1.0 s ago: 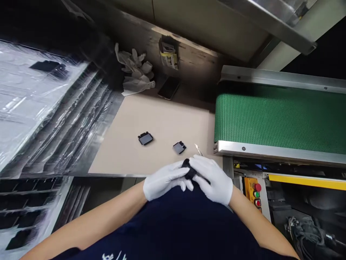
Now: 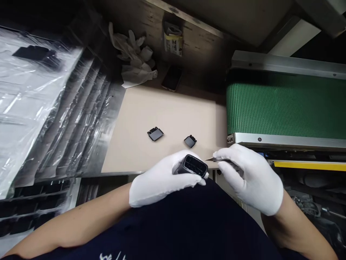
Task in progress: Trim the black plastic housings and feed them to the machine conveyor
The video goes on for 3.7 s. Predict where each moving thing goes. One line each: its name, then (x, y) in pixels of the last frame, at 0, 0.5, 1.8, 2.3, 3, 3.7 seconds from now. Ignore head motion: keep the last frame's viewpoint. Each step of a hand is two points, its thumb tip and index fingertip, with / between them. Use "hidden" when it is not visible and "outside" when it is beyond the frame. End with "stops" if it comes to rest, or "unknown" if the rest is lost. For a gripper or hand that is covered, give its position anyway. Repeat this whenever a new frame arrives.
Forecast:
black plastic housing: (193, 167) (193, 174) (193, 181) (195, 180) (196, 181) (220, 182)
slim metal utility knife: (221, 160) (218, 175) (215, 181) (223, 182) (216, 154) (224, 147)
left hand: (204, 178)/(204, 171) (206, 185)/(202, 176) (205, 193)/(204, 185) (207, 191)/(204, 181) (207, 197)/(207, 179) (216, 189)/(234, 175)
right hand: (221, 161)/(214, 159) (219, 178)/(230, 181) (220, 185)/(224, 182) (211, 181)/(216, 180) (213, 157)/(212, 154) (233, 169)/(212, 190)

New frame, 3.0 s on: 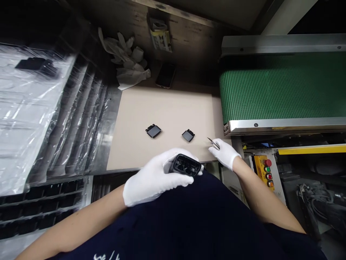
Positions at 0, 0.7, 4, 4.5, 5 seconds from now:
black plastic housing: (185, 166) (213, 167) hidden hidden hidden
black plastic housing: hidden hidden hidden (292, 148) (193, 159)
slim metal utility knife: (215, 144) (213, 135) stops
left hand: (196, 180)/(197, 165) (210, 175)/(226, 159) unknown
right hand: (211, 148)/(211, 146) (225, 154)/(207, 177) unknown

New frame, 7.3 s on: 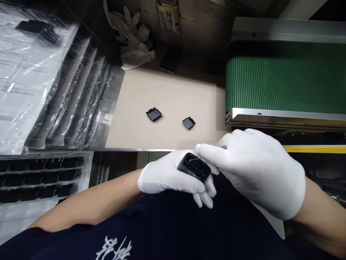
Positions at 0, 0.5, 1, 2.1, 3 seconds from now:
black plastic housing: (195, 168) (190, 168) (190, 169) (186, 163) hidden
slim metal utility knife: hidden hidden hidden (201, 141) (214, 127)
left hand: (206, 193)/(217, 178) (206, 194)/(210, 188) (208, 193)/(210, 188) (200, 187)/(207, 165) (201, 156)/(207, 141)
right hand: (219, 158)/(208, 155) (210, 169)/(211, 166) (215, 173)/(210, 166) (206, 144)/(201, 138) (201, 130)/(193, 158)

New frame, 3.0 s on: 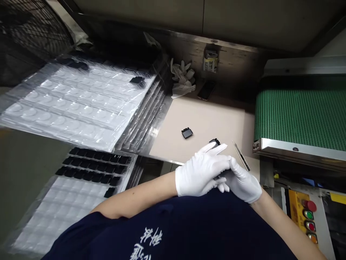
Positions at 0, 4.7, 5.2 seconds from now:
black plastic housing: (215, 142) (190, 181) (192, 186)
left hand: (227, 183)/(234, 169) (197, 181)/(196, 179) (199, 183)/(197, 179)

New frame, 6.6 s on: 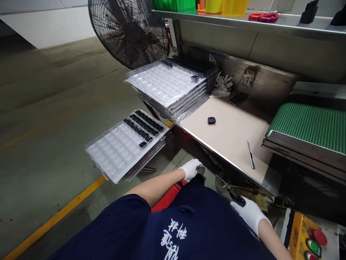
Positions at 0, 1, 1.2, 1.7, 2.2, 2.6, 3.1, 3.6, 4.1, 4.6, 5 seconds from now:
black plastic housing: (199, 168) (203, 168) (204, 168) (236, 186) (239, 190) (237, 187) (236, 186) (225, 170) (215, 159) (217, 164) (220, 168)
black air blow gun with bent nozzle: (235, 196) (237, 200) (247, 203) (270, 201) (269, 204) (262, 197) (270, 202) (268, 193) (255, 186) (252, 186) (254, 189)
left hand: (202, 171)/(203, 166) (202, 171)/(202, 167) (210, 171)/(209, 168) (240, 189)/(242, 189) (241, 191)/(249, 193) (241, 188)/(245, 188) (242, 187)/(245, 188) (230, 170)/(229, 168) (220, 161)/(219, 157) (220, 165)/(223, 165) (222, 169)/(227, 170)
right hand: (232, 205)/(232, 207) (234, 209)/(234, 209) (241, 207)/(240, 205) (251, 199)/(249, 194) (249, 202)/(249, 196) (245, 196)/(245, 193) (249, 200)/(250, 191) (248, 189)/(247, 182) (239, 185)/(238, 184) (236, 186)/(235, 176) (238, 189)/(237, 187)

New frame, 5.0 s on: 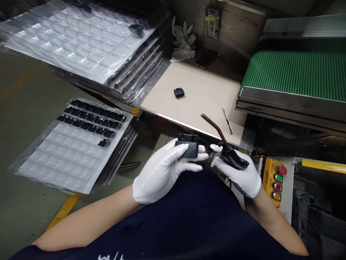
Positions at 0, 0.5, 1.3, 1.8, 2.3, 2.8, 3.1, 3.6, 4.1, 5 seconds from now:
black plastic housing: (187, 146) (196, 148) (204, 155) (186, 153) (179, 161) (173, 145) (175, 148) (192, 155) (199, 169) (208, 175)
black air blow gun with bent nozzle: (230, 155) (233, 158) (221, 160) (252, 160) (248, 160) (232, 174) (225, 177) (242, 161) (226, 154) (224, 148)
left hand: (189, 146)/(197, 145) (197, 148)/(205, 148) (217, 156)/(212, 144) (181, 140)/(207, 148) (172, 148)/(202, 154) (174, 139)/(182, 142) (176, 142)/(179, 145) (191, 146)/(206, 151) (199, 157)/(215, 172) (204, 162)/(223, 178)
right hand: (214, 160)/(214, 158) (217, 163)/(215, 156) (214, 166)/(209, 161) (232, 162)/(231, 156) (230, 164)/(228, 158) (228, 180)/(233, 185) (226, 179)/(229, 184) (228, 164)/(227, 158) (209, 165)/(215, 158) (210, 158)/(216, 154)

